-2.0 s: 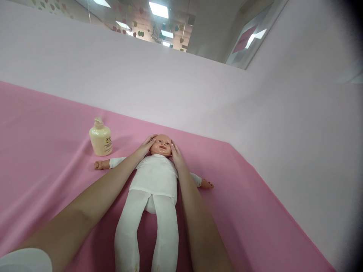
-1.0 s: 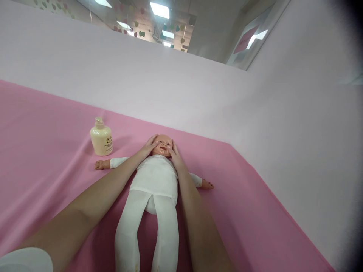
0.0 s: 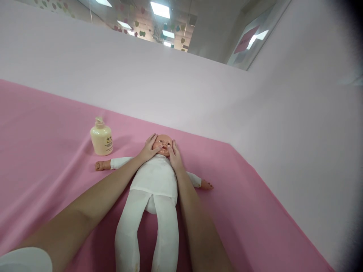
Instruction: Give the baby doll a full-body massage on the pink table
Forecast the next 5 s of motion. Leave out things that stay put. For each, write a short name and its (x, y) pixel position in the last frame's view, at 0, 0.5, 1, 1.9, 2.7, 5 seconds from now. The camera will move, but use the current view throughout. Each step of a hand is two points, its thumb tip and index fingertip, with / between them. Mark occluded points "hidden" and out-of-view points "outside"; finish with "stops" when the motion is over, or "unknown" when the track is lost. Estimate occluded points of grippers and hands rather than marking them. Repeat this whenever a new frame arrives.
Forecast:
right hand: (168, 144)/(173, 139) (168, 145)/(167, 137) (166, 145)/(172, 138) (167, 145)/(173, 139) (168, 145)/(165, 137) unknown

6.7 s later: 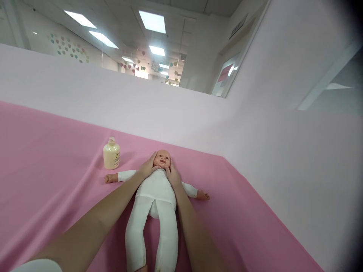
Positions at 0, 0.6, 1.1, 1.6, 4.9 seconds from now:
left hand: (160, 166)/(157, 151) (150, 154)/(149, 151) (112, 138)/(112, 138) (110, 140)/(117, 139) (160, 208)/(160, 161)
right hand: (165, 165)/(171, 158) (171, 173)/(169, 166) (171, 174)/(167, 171) (172, 174)/(168, 171) (115, 222)/(108, 195)

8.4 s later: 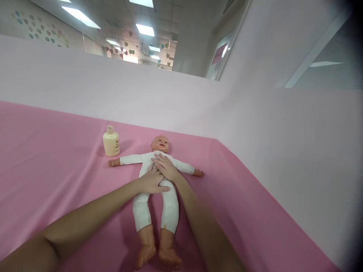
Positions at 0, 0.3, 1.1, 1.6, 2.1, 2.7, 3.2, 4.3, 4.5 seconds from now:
left hand: (170, 189)/(171, 172) (164, 175)/(169, 172) (153, 158)/(157, 152) (154, 159)/(159, 155) (156, 160)/(161, 158) (159, 169)/(165, 170) (155, 159)/(158, 156) (151, 158)/(152, 153) (152, 159)/(154, 152)
right hand: (156, 163)/(151, 159) (160, 162)/(157, 155) (155, 175)/(151, 162) (163, 163)/(164, 174) (165, 162)/(169, 170) (161, 168)/(158, 156) (166, 162)/(166, 155) (169, 161)/(170, 155) (166, 163)/(166, 154)

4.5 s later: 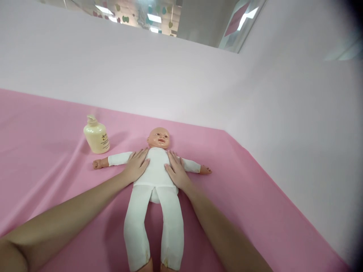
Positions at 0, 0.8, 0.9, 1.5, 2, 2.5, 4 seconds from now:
left hand: (148, 159)/(150, 149) (152, 163)/(160, 155) (151, 161)/(159, 155) (150, 159)/(155, 151) (153, 171)/(159, 172) (150, 160)/(156, 160) (143, 159)/(146, 159)
right hand: (166, 164)/(166, 151) (158, 177)/(150, 169) (157, 180)/(148, 174) (163, 166)/(166, 180) (160, 174)/(156, 159) (167, 165)/(162, 159) (175, 163)/(184, 154)

